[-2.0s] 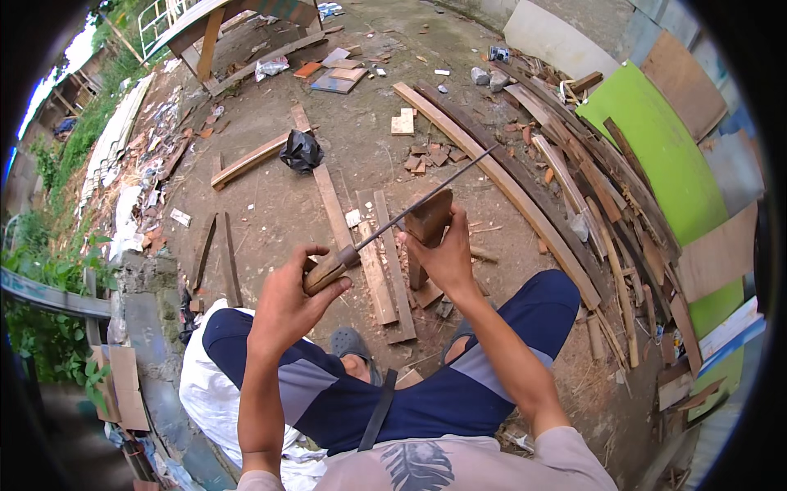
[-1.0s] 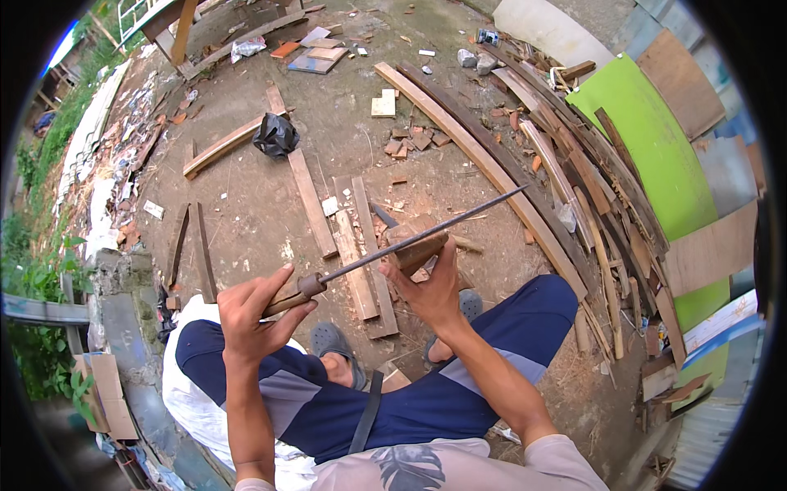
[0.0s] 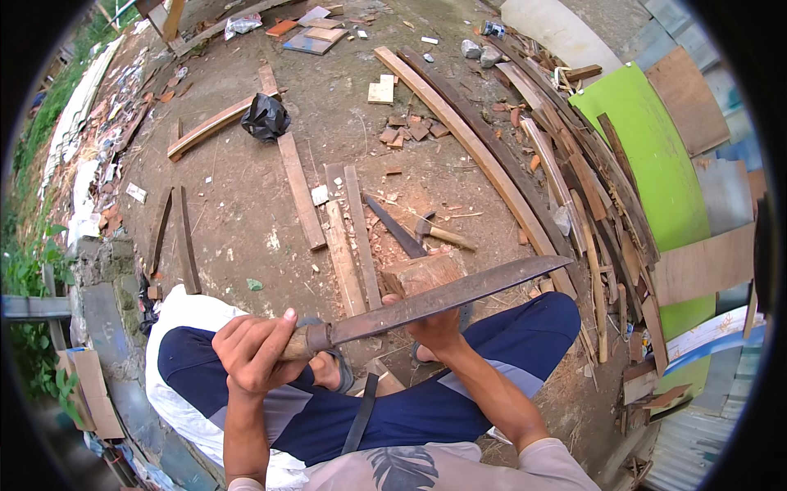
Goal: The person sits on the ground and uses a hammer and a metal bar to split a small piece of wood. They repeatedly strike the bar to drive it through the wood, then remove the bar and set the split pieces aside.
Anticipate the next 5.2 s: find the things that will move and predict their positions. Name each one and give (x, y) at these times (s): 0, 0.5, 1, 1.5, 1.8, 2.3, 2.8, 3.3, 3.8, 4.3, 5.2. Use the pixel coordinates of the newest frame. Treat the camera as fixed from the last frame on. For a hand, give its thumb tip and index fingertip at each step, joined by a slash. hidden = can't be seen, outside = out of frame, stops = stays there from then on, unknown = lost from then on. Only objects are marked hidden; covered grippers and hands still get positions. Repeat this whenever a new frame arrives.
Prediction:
machete with wooden handle: (424, 304) (425, 297) (419, 287) (420, 286) (420, 286) (420, 285) (419, 278) (406, 265) (398, 258) (400, 251) (377, 211)
short brown wood block: (421, 276) (423, 273) (427, 271) (427, 270) (427, 270) (427, 268) (426, 265) (414, 257) (410, 255) (412, 255) (407, 240)
left hand: (298, 334)/(292, 311) (304, 334)/(285, 306) (311, 338)/(290, 298) (314, 338)/(296, 298) (315, 336)/(296, 297) (314, 335)/(295, 296) (309, 334)/(295, 295) (293, 327)/(282, 284) (293, 323)/(280, 286) (289, 318)/(281, 281) (279, 291)/(268, 258)
right hand: (388, 297)/(407, 274) (391, 302)/(433, 260) (387, 298)/(441, 254) (386, 298)/(443, 249) (384, 299)/(446, 250) (384, 297)/(444, 249) (383, 294)/(441, 249) (375, 286)/(427, 238) (373, 282)/(428, 233) (373, 279)/(429, 230) (425, 213)/(426, 212)

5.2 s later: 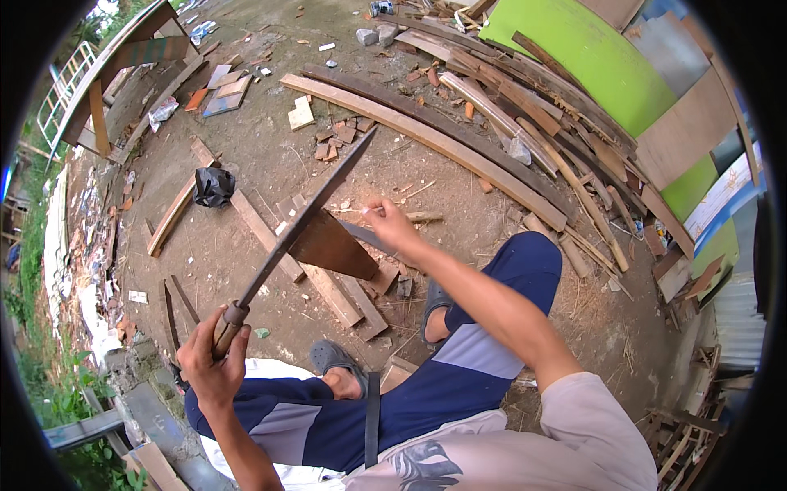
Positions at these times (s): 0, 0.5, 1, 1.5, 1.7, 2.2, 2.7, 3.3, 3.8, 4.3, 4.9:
machete with wooden handle: (293, 233) (294, 223) (282, 225) (296, 238) (312, 257) (335, 276) (336, 278) (330, 275) (331, 274) (331, 275) (314, 265)
short brown wood block: (330, 245) (325, 238) (317, 237) (323, 241) (328, 253) (339, 266) (366, 260) (361, 257) (363, 257) (365, 257) (324, 256)
claw hammer with wooden handle: (421, 217) (403, 224) (398, 232) (436, 141) (492, 110) (505, 189) (422, 213) (420, 210) (421, 211) (422, 210) (508, 171)
left hand: (242, 330)/(221, 308) (234, 332)/(213, 304) (233, 335)/(211, 309) (252, 332)/(228, 309) (267, 344)/(240, 320) (287, 362)/(254, 336) (284, 370)/(255, 342) (285, 369)/(252, 343) (279, 366)/(248, 340) (278, 364)/(245, 337) (272, 356)/(241, 330)
right hand: (362, 209)/(367, 207) (428, 226)/(423, 216) (414, 238)/(414, 235) (427, 154)/(439, 164) (475, 136)/(479, 135) (456, 223)/(469, 214) (370, 262)/(386, 239) (365, 263)/(380, 240) (365, 264)/(383, 241) (366, 264)/(384, 242) (456, 211)/(476, 193)

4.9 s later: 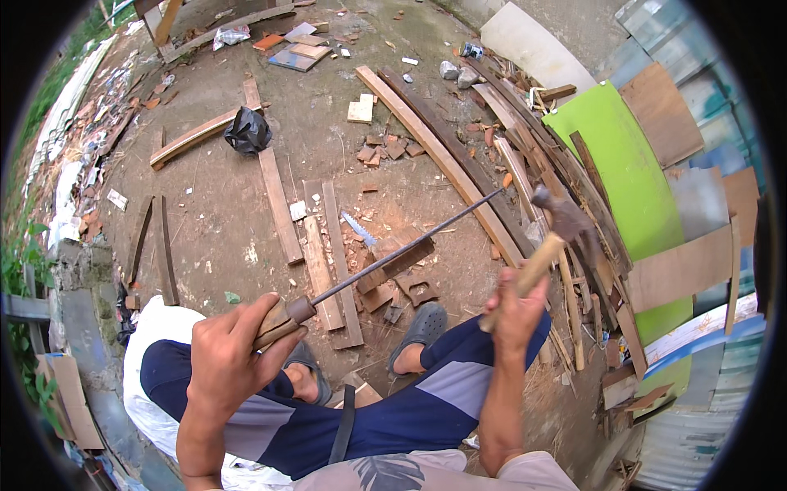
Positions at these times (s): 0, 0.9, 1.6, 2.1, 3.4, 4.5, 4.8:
machete with wooden handle: (381, 264) (395, 273) (380, 255) (394, 260) (394, 271) (419, 274) (401, 260)
short brown wood block: (396, 260) (393, 283) (390, 266) (393, 271) (397, 270) (394, 281) (389, 266)
claw hammer with wooden handle: (544, 252) (554, 244) (549, 235) (552, 229) (510, 248) (614, 218) (525, 241)
left hand: (290, 337)/(272, 298) (313, 340)/(293, 306) (307, 323)/(287, 292) (310, 331)/(292, 298) (330, 340)/(307, 312) (351, 352)/(325, 324) (345, 333)/(316, 314)
right hand: (506, 268)/(521, 260) (528, 329)/(546, 285) (523, 322)/(541, 277) (522, 318)/(545, 270) (507, 318)/(525, 274) (573, 294)/(586, 262) (518, 297)/(530, 269)

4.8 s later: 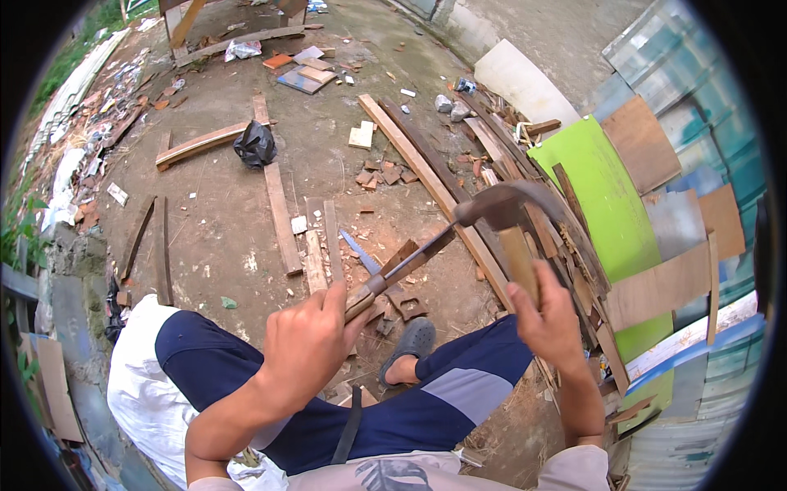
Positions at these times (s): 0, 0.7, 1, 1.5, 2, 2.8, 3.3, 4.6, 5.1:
machete with wooden handle: (416, 254) (419, 241) (416, 240) (421, 236) (430, 239) (420, 240) (411, 241) (392, 252) (392, 221)
short brown wood block: (406, 259) (413, 249) (413, 244) (412, 245) (421, 247) (412, 245) (407, 245) (390, 261) (388, 242)
claw hammer with wooden handle: (514, 243) (579, 193) (505, 224) (520, 207) (548, 189) (516, 211) (507, 219) (463, 256) (513, 226)
left hand: (364, 317)/(340, 298) (367, 303)/(341, 285) (367, 300)/(345, 285) (367, 299)/(345, 280) (373, 299)/(351, 280) (375, 299)/(346, 289) (372, 295)/(343, 284) (369, 291)/(338, 287) (363, 280)/(331, 281)
right hand: (510, 288)/(518, 267) (554, 249)/(555, 234) (504, 277)/(517, 254) (520, 257)/(529, 246) (543, 244)/(551, 228) (524, 236)/(535, 227) (506, 251)/(515, 246) (466, 305)/(477, 286) (505, 261)/(514, 258)

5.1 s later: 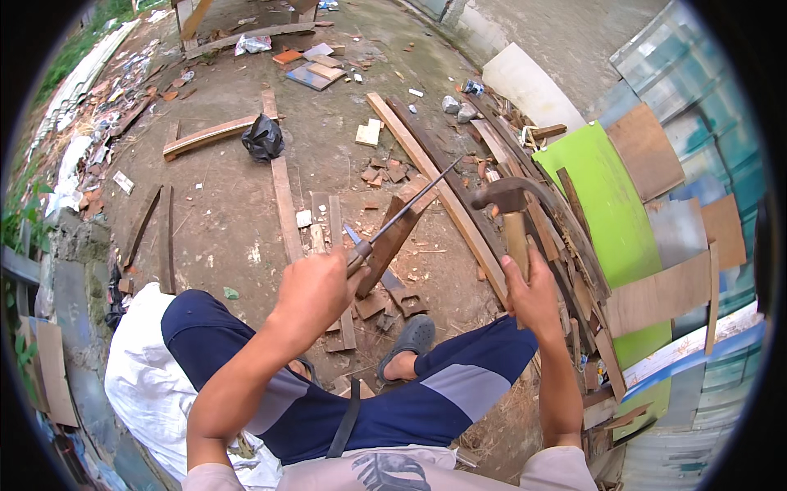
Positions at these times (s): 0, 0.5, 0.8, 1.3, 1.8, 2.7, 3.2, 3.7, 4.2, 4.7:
machete with wooden handle: (396, 216) (414, 249) (426, 255) (428, 249) (425, 238) (420, 232) (424, 235) (409, 247) (411, 243) (421, 227)
short brown wood block: (391, 236) (414, 252) (415, 254) (416, 248) (418, 243) (412, 238) (417, 239) (407, 254) (407, 253) (412, 240)
claw hammer with wooden handle: (514, 225) (479, 219) (568, 194) (585, 218) (568, 220) (580, 202) (540, 227) (474, 253) (476, 252) (516, 225)
left hand: (366, 272)/(334, 272) (382, 295)/(351, 291) (384, 304)/(355, 292) (384, 298)/(356, 286) (379, 289)/(346, 282) (377, 281)/(346, 275) (382, 284)/(355, 278) (379, 281)/(358, 274) (375, 278)/(357, 270) (374, 272)/(355, 265)
right hand: (505, 258)/(514, 256) (479, 247)/(489, 235) (543, 230)/(545, 231) (557, 253)/(555, 257) (538, 255)/(537, 258) (544, 245)/(544, 243) (502, 278)/(512, 271) (482, 284)/(493, 277) (475, 292)/(488, 283) (512, 253)/(520, 252)

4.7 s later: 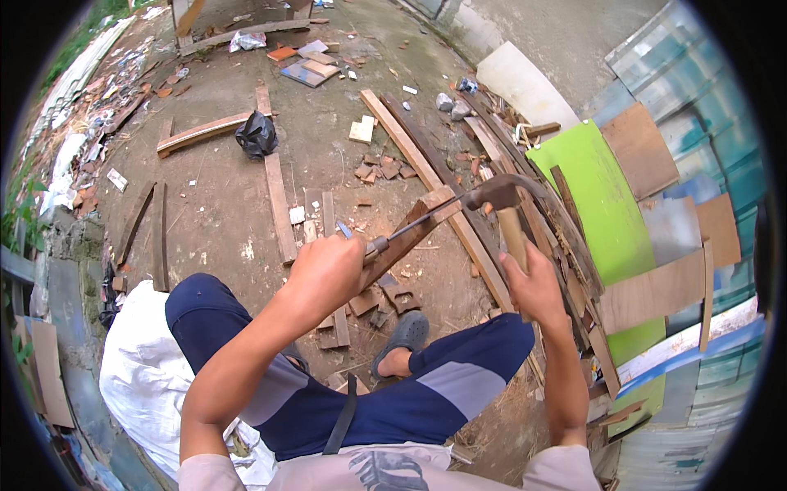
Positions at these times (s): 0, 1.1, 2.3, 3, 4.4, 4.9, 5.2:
machete with wooden handle: (416, 222) (408, 222) (428, 230) (446, 283) (502, 214) (413, 240) (417, 247)
short brown wood block: (406, 236) (399, 241) (426, 222) (424, 256) (467, 183) (400, 213) (403, 220)
claw hammer with wooden handle: (510, 221) (517, 221) (439, 217) stops
left hand: (368, 267)/(349, 260) (363, 272)/(332, 265) (408, 292)/(403, 280) (423, 295)/(408, 240) (398, 205)/(371, 160) (368, 221)/(350, 204) (366, 222)/(359, 230)
right hand: (506, 249)/(514, 248) (505, 248)/(505, 252) (414, 319)/(417, 289) (432, 346)/(430, 341) (458, 292)/(464, 292) (401, 285)/(404, 299) (396, 294)/(401, 306)

